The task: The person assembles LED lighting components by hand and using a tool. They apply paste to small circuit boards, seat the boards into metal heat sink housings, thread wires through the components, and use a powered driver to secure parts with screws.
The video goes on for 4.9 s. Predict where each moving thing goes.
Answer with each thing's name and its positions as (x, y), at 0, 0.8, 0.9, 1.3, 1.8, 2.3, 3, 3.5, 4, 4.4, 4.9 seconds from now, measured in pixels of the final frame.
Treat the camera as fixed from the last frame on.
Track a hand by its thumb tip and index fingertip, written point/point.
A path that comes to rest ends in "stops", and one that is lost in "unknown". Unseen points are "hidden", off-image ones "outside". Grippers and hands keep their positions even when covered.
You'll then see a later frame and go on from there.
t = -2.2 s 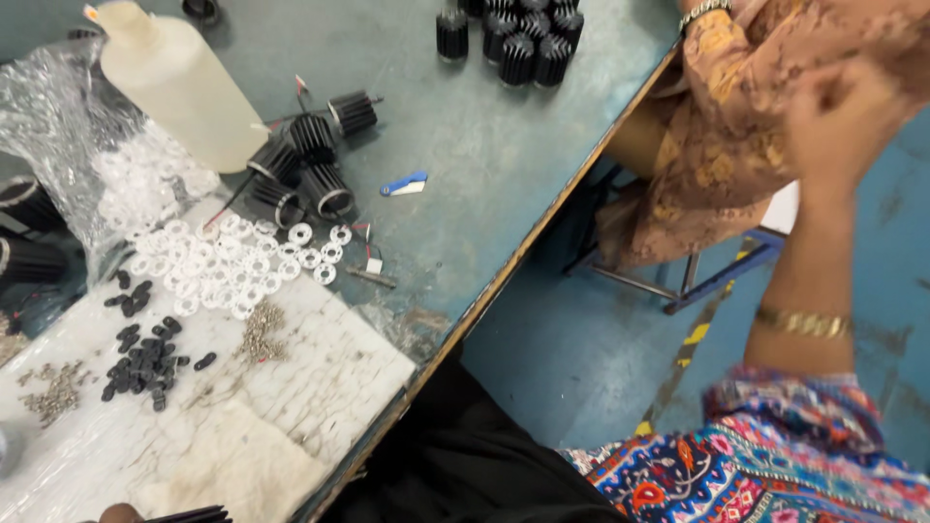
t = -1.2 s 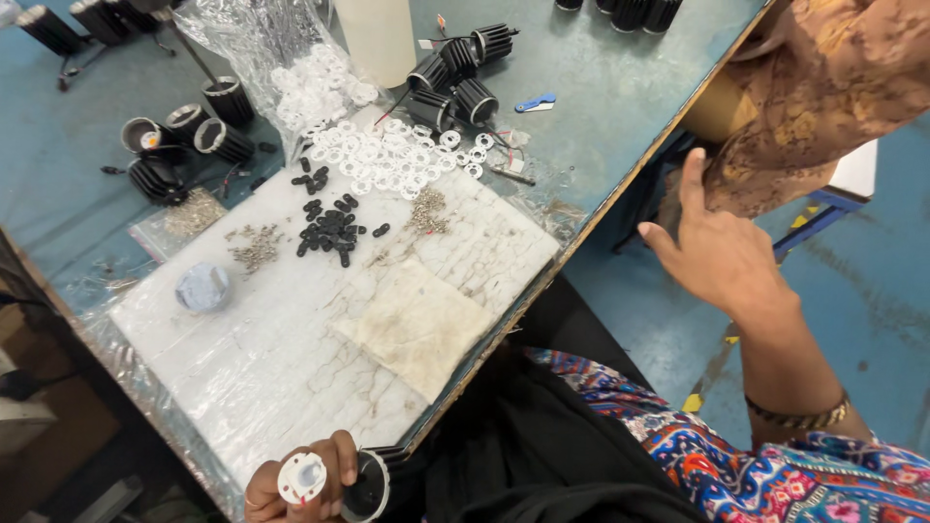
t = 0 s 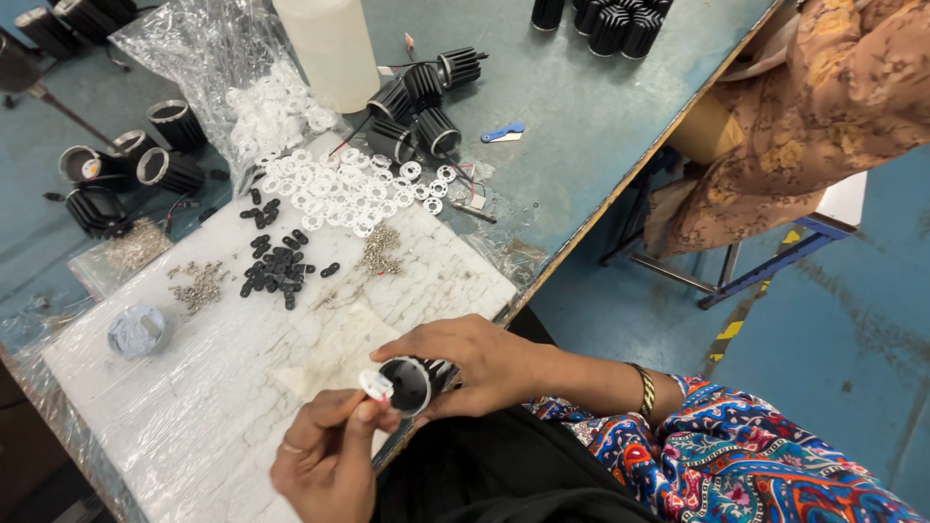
black finned heat sink housing: (416, 384) (334, 415) (310, 423) (322, 379) (333, 376) (309, 382) (340, 365) (336, 368) (328, 375) (328, 375) (336, 376)
round white LED board with wire: (375, 385) (346, 389) (321, 397) (324, 374) (333, 371) (309, 381) (340, 371) (338, 369) (326, 377) (330, 374) (334, 361)
left hand: (370, 401)/(367, 395) (337, 411)/(325, 405) (312, 418)/(300, 412) (312, 399)/(304, 386) (320, 394)/(315, 384) (299, 399)/(290, 396) (330, 383)/(323, 384) (325, 388)/(312, 391) (309, 386)/(304, 396) (316, 384)/(315, 390) (324, 376)/(324, 377)
right hand: (420, 422)/(376, 353) (356, 465)/(310, 396) (331, 475)/(286, 402) (320, 429)/(287, 358) (330, 430)/(302, 355) (315, 431)/(276, 355) (341, 399)/(314, 315) (347, 401)/(322, 322) (357, 388)/(350, 344) (356, 395)/(344, 348) (369, 391)/(346, 378)

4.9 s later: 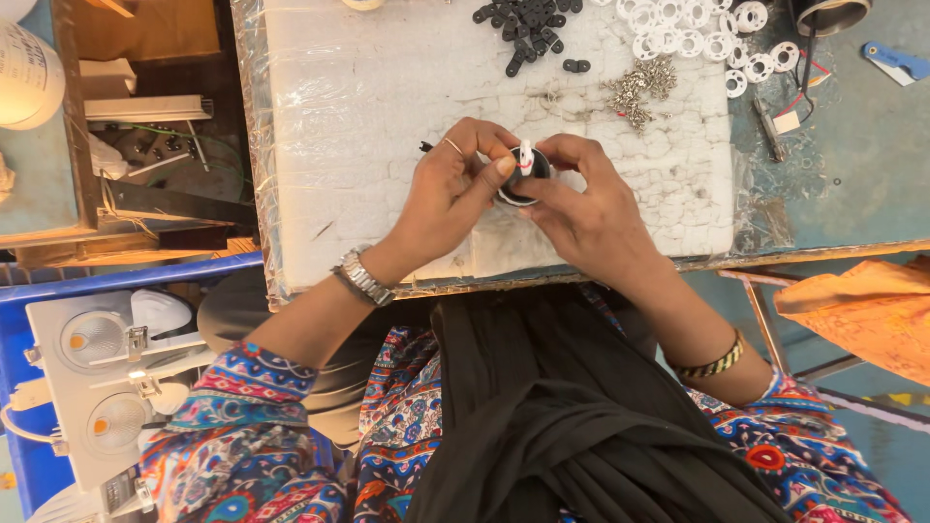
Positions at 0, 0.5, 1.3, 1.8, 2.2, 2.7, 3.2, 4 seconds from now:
black finned heat sink housing: (523, 176) (525, 183) (525, 193) (526, 198) (526, 198) (526, 198) (532, 194) (543, 195)
round white LED board with wire: (526, 158) (533, 160) (526, 166) (509, 169) (522, 194) (525, 198) (525, 195) hidden
left hand: (508, 166)/(505, 166) (516, 166)/(512, 163) (510, 174)/(511, 172) (495, 178)/(492, 178) (510, 198)/(506, 188) (509, 200)/(511, 189) (504, 192)/(505, 191) (508, 204)/(501, 204)
right hand: (528, 213)/(523, 185) (539, 215)/(530, 191) (540, 217)/(536, 188) (817, 153)/(854, 122) (640, 201)/(640, 165) (599, 206)/(584, 173) (566, 211)/(540, 195) (525, 237)/(528, 193)

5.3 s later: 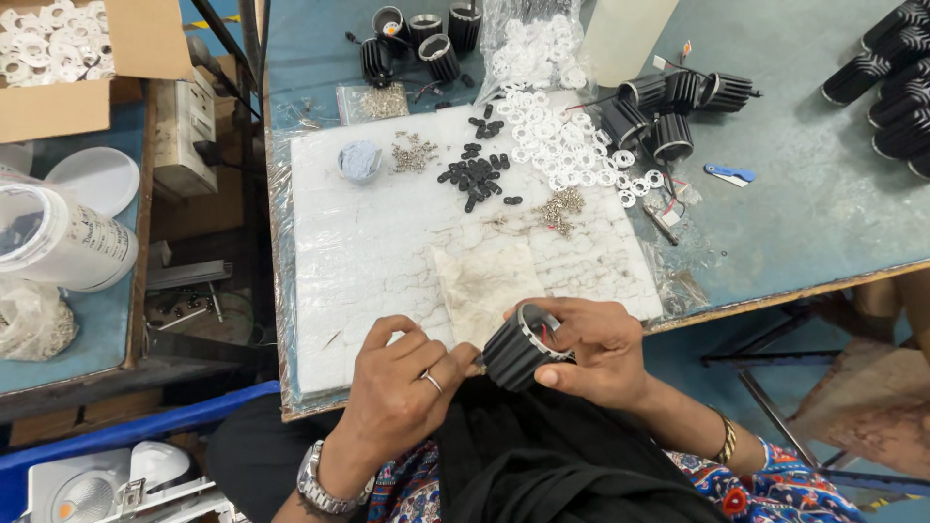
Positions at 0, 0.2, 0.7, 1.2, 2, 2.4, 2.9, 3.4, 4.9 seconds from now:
black finned heat sink housing: (523, 347) (529, 340) (539, 313) (498, 274) (500, 272) (498, 275) (494, 278) (495, 278) (489, 285)
left hand: (473, 365)/(469, 352) (480, 366)/(476, 351) (450, 334)/(457, 319) (443, 252)/(453, 247) (489, 313)/(494, 287) (487, 312)/(489, 291) (489, 317)/(492, 292) (484, 312)/(489, 287) (510, 314)/(492, 287)
right hand: (542, 374)/(552, 356) (556, 363)/(555, 349) (547, 343)/(554, 316) (495, 298)/(502, 277) (495, 302)/(503, 277) (495, 305)/(503, 277) (499, 306)/(506, 276) (497, 308)/(517, 266) (614, 180)/(614, 142)

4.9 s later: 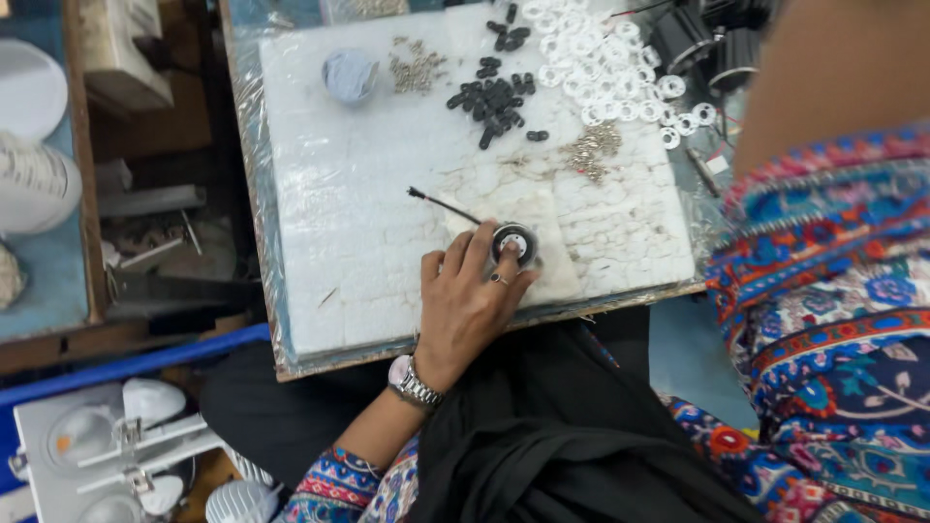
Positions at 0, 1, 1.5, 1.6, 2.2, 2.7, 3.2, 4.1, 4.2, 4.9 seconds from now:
green electric screwdriver: hidden outside outside outside (703, 117) (622, 156) (629, 155) (647, 131) (644, 132) (671, 107)
left hand: (531, 274)/(512, 243) (524, 280)/(505, 251) (528, 274)/(509, 255) (528, 273)/(509, 254) (534, 273)/(510, 245) (536, 272)/(513, 244) (536, 271)/(513, 245) (513, 261)/(513, 242) stops
right hand: (671, 116)/(674, 65) outside outside outside (928, 45)/(740, 95) (846, 85)/(661, 138) (878, 76)/(665, 137) (835, 126)/(630, 108) (826, 125)/(625, 110) outside/(692, 94)

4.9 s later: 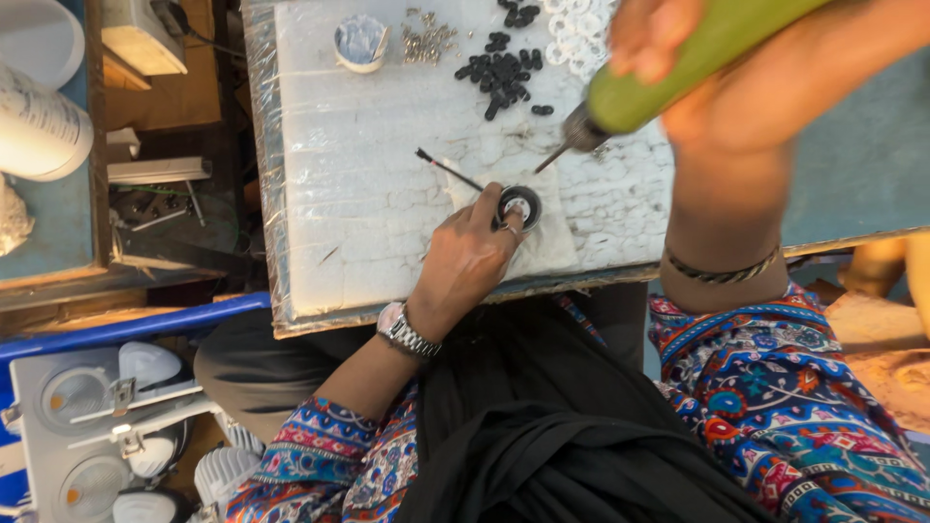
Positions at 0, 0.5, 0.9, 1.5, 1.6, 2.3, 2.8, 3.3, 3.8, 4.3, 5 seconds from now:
round white LED board with wire: (517, 209) (518, 211) (512, 217) (512, 217) (512, 217) (512, 217) (508, 191) (530, 208) stops
green electric screwdriver: (676, 65) outside outside outside outside outside (759, 8) (749, 120) (720, 148) (726, 141) (718, 141)
left hand: (508, 229)/(513, 211) (528, 228)/(526, 176) (538, 156)/(541, 125) (560, 127)/(545, 124) (558, 126)/(544, 122) (512, 160)/(537, 113) (519, 226)/(524, 158) (541, 246)/(533, 190) (529, 245)/(527, 216) (531, 243)/(526, 215) (537, 244)/(527, 218)
right hand: outside/(696, 55) outside outside outside outside outside outside/(769, 18) outside/(835, 95) (888, 160)/(743, 145) (921, 202)/(696, 133) (816, 221)/(637, 97)

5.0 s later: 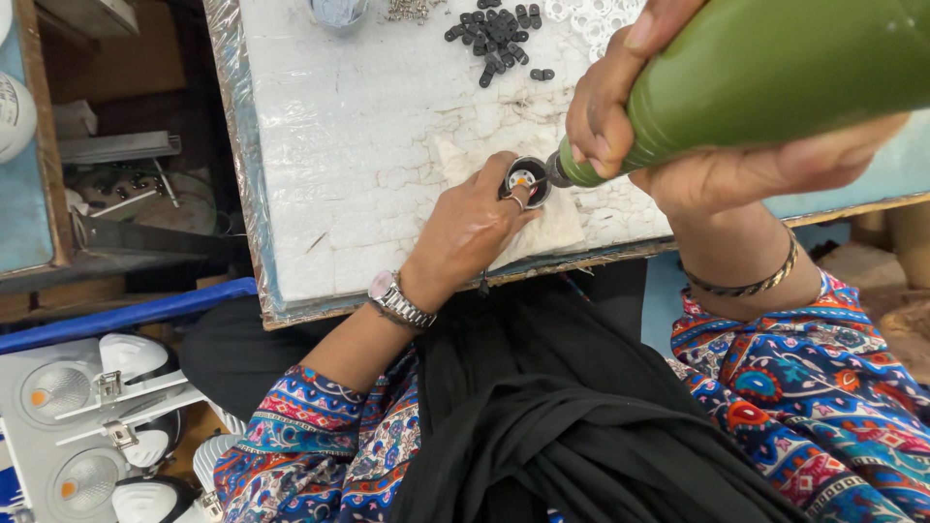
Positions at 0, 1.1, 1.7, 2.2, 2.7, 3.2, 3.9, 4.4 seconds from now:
green electric screwdriver: (734, 80) (709, 81) (694, 74) (699, 60) (736, 71) (667, 60) (616, 58) (625, 31)
left hand: (535, 218)/(522, 192) (527, 217)/(508, 200) (523, 216)/(510, 190) (523, 214)/(514, 188) (529, 217)/(515, 176) (533, 210)/(513, 155) stops
right hand: (855, 159)/(638, 42) (897, 144)/(655, 67) (928, 111)/(651, 115) (899, 104)/(643, 39) outside/(674, 55) outside/(692, 38) (835, 14)/(599, 44) (830, 3)/(614, 9)

